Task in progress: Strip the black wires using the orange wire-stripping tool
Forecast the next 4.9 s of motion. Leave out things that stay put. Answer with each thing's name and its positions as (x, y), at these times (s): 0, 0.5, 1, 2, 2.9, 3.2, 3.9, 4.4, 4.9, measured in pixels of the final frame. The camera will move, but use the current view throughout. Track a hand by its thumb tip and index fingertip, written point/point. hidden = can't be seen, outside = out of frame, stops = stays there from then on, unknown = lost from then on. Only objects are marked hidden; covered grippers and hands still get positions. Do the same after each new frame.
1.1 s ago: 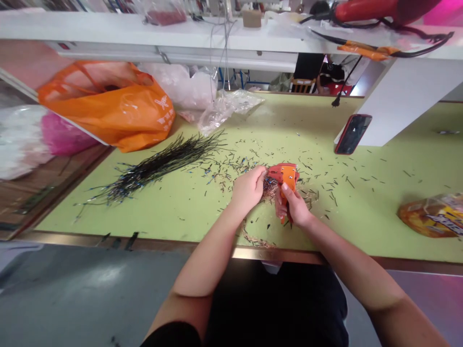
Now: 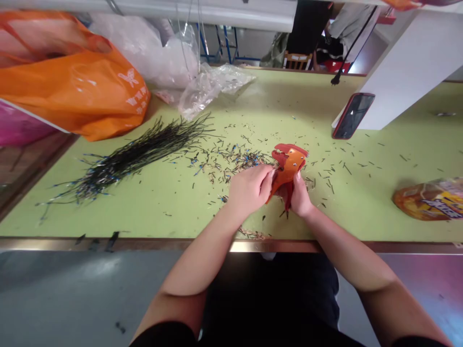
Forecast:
short black wire: (276, 169) (279, 170) (281, 173) (278, 168) (272, 164) (276, 167) (281, 170) (281, 171) (267, 161)
left hand: (270, 172)/(272, 175) (274, 177)/(275, 181) (275, 178)/(276, 182) (269, 174)/(271, 179) (264, 167)/(267, 170) (268, 171)/(270, 174) (275, 176)/(276, 180) (276, 176)/(276, 182) (260, 162)/(266, 165)

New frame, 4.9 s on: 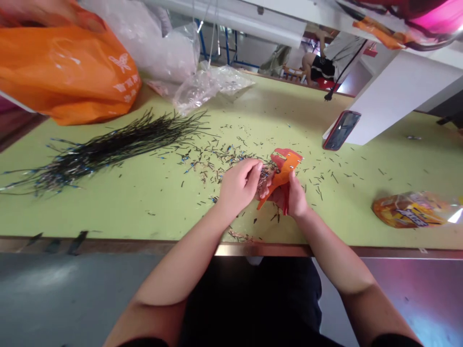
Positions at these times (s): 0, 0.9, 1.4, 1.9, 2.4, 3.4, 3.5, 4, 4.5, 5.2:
orange and red wire stripper: (284, 172) (279, 179) (280, 177) (276, 179) (272, 179) (272, 180) (273, 179) (275, 178) (278, 177) (284, 174)
left hand: (258, 165)/(263, 169) (254, 163)/(256, 163) (254, 164)/(256, 164) (253, 166)/(252, 165) (253, 166)/(250, 163) (253, 165)/(252, 163) (253, 165)/(252, 163) (253, 166)/(253, 164) (253, 165)/(252, 164) (253, 162)/(249, 161)
right hand: (294, 167)/(270, 185) (289, 173)/(267, 193) (282, 172)/(268, 193) (274, 173)/(266, 196) (268, 175)/(262, 195) (263, 181)/(258, 192) (266, 179)/(260, 192) (271, 179)/(260, 193) (277, 176)/(264, 190) (282, 175)/(270, 190)

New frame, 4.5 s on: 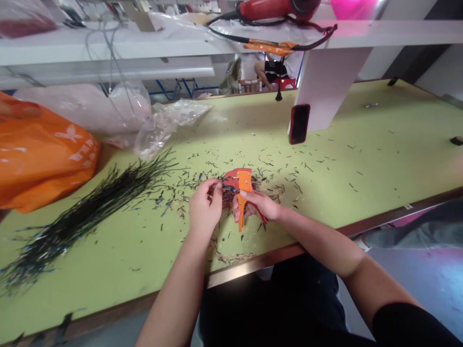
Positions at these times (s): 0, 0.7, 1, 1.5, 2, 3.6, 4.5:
orange and red wire stripper: (244, 189) (248, 184) (248, 186) (248, 187) (245, 188) (280, 164) hidden
short black wire: (226, 179) (221, 178) (224, 179) (226, 180) (227, 181) (164, 188) (240, 188)
left hand: (219, 186)/(220, 184) (215, 184)/(215, 183) (216, 185)/(216, 184) (218, 186)/(219, 184) (220, 186)/(222, 185) (174, 177)/(185, 176) (233, 193)/(236, 192)
right hand: (239, 190)/(236, 206) (244, 186)/(241, 203) (246, 188)/(242, 207) (245, 190)/(243, 208) (243, 193)/(241, 209) (270, 165)/(265, 177) unknown

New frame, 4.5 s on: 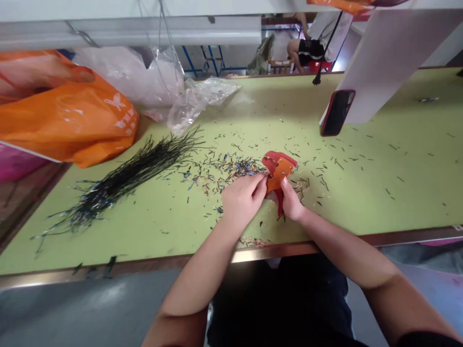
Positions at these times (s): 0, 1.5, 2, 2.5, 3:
orange and red wire stripper: hidden (282, 173) (279, 171) (275, 176) (270, 178)
short black wire: (268, 175) (273, 179) (269, 173) (257, 163) (255, 166)
left hand: (262, 179)/(264, 179) (268, 185)/(270, 186) (264, 180)/(267, 181) (248, 169)/(253, 166) (249, 168)/(250, 167)

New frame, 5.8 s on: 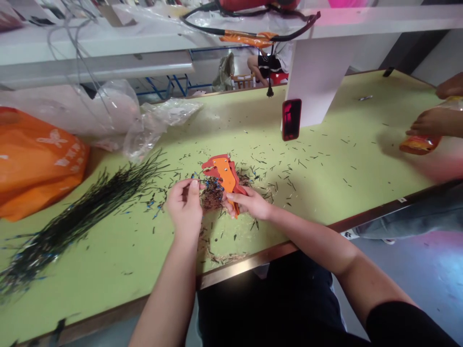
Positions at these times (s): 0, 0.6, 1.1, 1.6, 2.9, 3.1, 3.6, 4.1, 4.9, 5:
orange and red wire stripper: (226, 176) (222, 184) stops
right hand: (223, 197)/(227, 201) (221, 202)/(216, 203) (220, 202)/(215, 204) (220, 203)/(215, 203) (220, 204)/(217, 203) (220, 204)/(216, 203) (222, 202)/(213, 203) stops

